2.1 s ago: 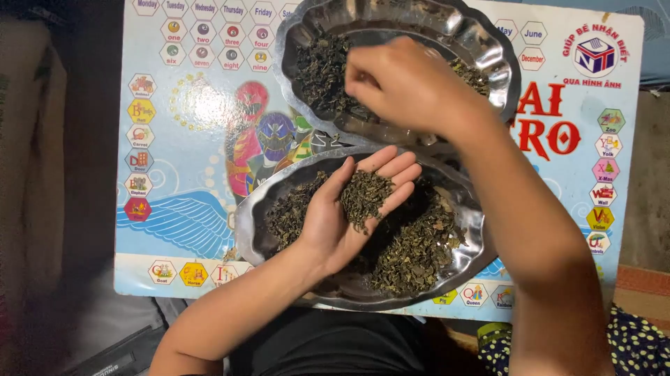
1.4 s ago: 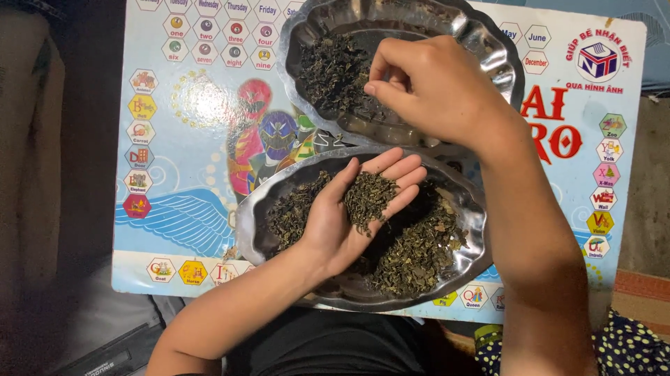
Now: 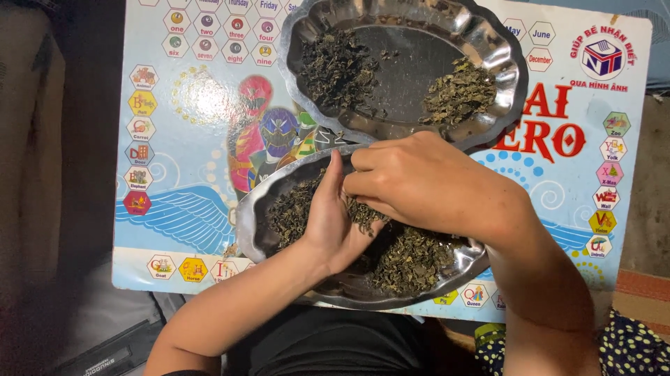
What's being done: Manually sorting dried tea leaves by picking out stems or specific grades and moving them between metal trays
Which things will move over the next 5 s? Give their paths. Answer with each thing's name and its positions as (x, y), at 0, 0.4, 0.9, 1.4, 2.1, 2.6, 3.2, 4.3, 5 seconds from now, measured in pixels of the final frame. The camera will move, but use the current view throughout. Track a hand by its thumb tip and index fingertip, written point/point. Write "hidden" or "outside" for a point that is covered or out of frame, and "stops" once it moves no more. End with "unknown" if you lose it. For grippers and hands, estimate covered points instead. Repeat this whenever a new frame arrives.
handful of dried tea leaves: (363, 209) (368, 204) (372, 198) (372, 199) (368, 206) (375, 198) (373, 198) (367, 209) (373, 200)
left hand: (336, 151)/(388, 169) (336, 148)/(376, 164) (347, 151)/(409, 153) (347, 150)/(384, 170) (347, 152)/(389, 158) (347, 149)/(411, 154) (347, 150)/(409, 158) (348, 153)/(381, 170) (364, 158)/(391, 171)
right hand: (366, 195)/(376, 198) (360, 180)/(362, 180) (353, 77)/(353, 71) (370, 172)/(378, 169) (361, 182)/(381, 185) (427, 124)/(427, 123) (397, 163)/(403, 156) (369, 182)/(373, 182) (378, 170)/(396, 170)

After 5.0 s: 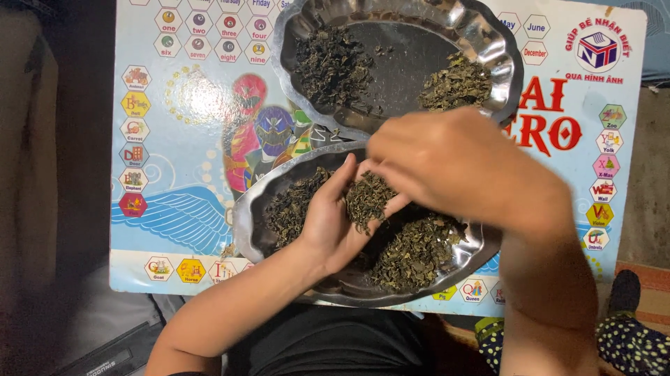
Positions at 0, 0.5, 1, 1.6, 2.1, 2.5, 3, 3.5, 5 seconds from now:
handful of dried tea leaves: (366, 198) (369, 196) (369, 198) (364, 200) (366, 199) (368, 198) (370, 203) (377, 197) (353, 196)
left hand: (357, 156)/(384, 169) (360, 157)/(403, 151) (356, 155)/(405, 154) (352, 155)/(391, 162) (355, 155)/(396, 161) (356, 155)/(405, 153) (360, 159)/(412, 156) (369, 150)/(421, 155) (347, 144)/(396, 144)
right hand: (370, 168)/(389, 168) (494, 82)/(488, 88) (472, 96)/(484, 90) (394, 200)/(386, 184) (387, 184)/(384, 174) (392, 168)/(416, 173) (403, 157)/(421, 164) (491, 71)/(497, 83) (375, 193)/(381, 189)

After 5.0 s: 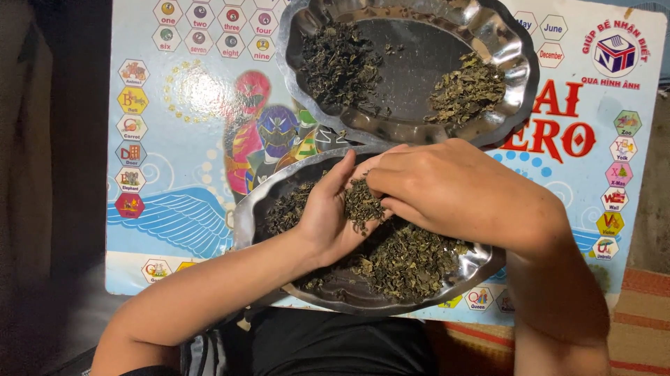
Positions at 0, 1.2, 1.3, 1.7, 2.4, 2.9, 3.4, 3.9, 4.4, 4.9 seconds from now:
left hand: (356, 150)/(407, 150) (356, 149)/(409, 149) (356, 149)/(411, 149) (355, 150)/(403, 150) (350, 150)/(400, 150) (351, 150)/(395, 159) (350, 149)/(399, 153) (355, 148)/(402, 165) (351, 148)/(408, 151) (350, 148)/(404, 150)
right hand: (384, 202)/(391, 198) (520, 85)/(521, 98) (517, 84)/(510, 89) (383, 211)/(386, 200) (370, 198)/(381, 199) (368, 189)/(384, 195) (376, 197)/(384, 195) (380, 163)/(394, 162) (366, 67)/(372, 68) (383, 221)/(391, 207)

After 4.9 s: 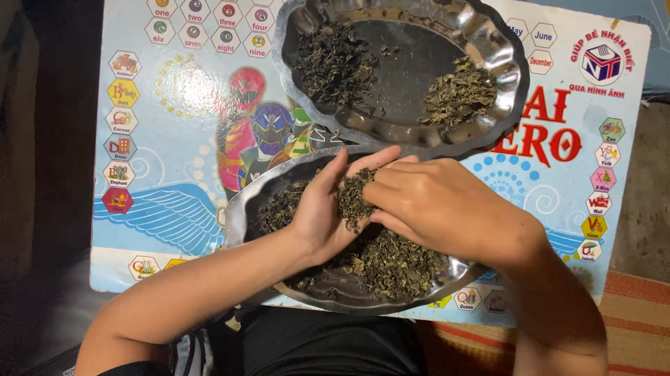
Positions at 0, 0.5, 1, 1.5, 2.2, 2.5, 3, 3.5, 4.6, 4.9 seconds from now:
left hand: (347, 148)/(400, 151) (347, 148)/(399, 151) (346, 147)/(400, 151) (343, 145)/(401, 151) (347, 151)/(384, 172) (346, 150)/(379, 173) (346, 150)/(381, 168) (347, 145)/(403, 153) (347, 147)/(385, 158) (347, 150)/(382, 159)
right hand: (378, 220)/(386, 207) (372, 215)/(382, 207) (365, 127)/(366, 118) (348, 119)/(358, 116) (369, 171)/(376, 176) (367, 174)/(379, 173) (380, 165)/(374, 175) (349, 62)/(354, 52) (369, 170)/(364, 166) (373, 203)/(367, 178)

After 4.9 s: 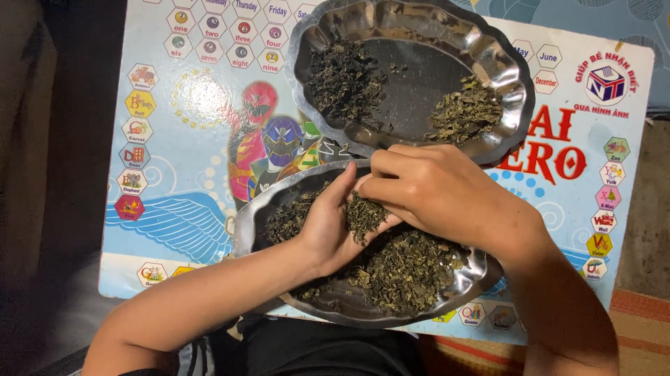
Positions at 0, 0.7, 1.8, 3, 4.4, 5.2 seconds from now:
left hand: (355, 164)/(389, 173) (358, 161)/(411, 171) (342, 158)/(390, 183) (347, 161)/(400, 176) (352, 159)/(413, 176) (350, 158)/(412, 171)
right hand: (379, 217)/(374, 193) (378, 98)/(371, 97) (379, 207)/(362, 196) (379, 196)/(362, 186) (347, 144)/(359, 140) (381, 119)/(388, 118)

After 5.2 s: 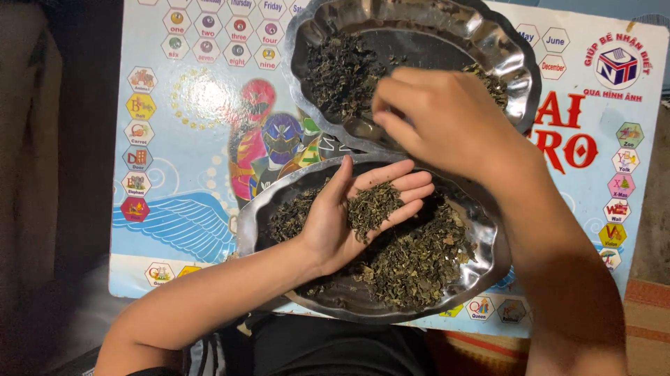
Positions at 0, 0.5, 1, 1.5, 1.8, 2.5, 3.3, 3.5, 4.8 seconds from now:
handful of dried tea leaves: (372, 207) (367, 207) (357, 205) (372, 206) (370, 202) (347, 202) (360, 211) (372, 205) (365, 205)
left hand: (349, 155)/(413, 166) (349, 156)/(405, 163) (347, 154)/(408, 164) (343, 150)/(412, 163) (339, 149)/(406, 164) (325, 147)/(407, 158) (339, 149)/(375, 187) (360, 156)/(414, 162) (360, 158)/(410, 161)
right hand: (380, 114)/(387, 112) (403, 201)/(399, 206) (374, 227)/(383, 235) (369, 98)/(377, 94) (347, 121)/(353, 120) (366, 203)/(359, 219) (353, 187)/(356, 188) (358, 97)/(366, 102) (382, 212)/(398, 216)

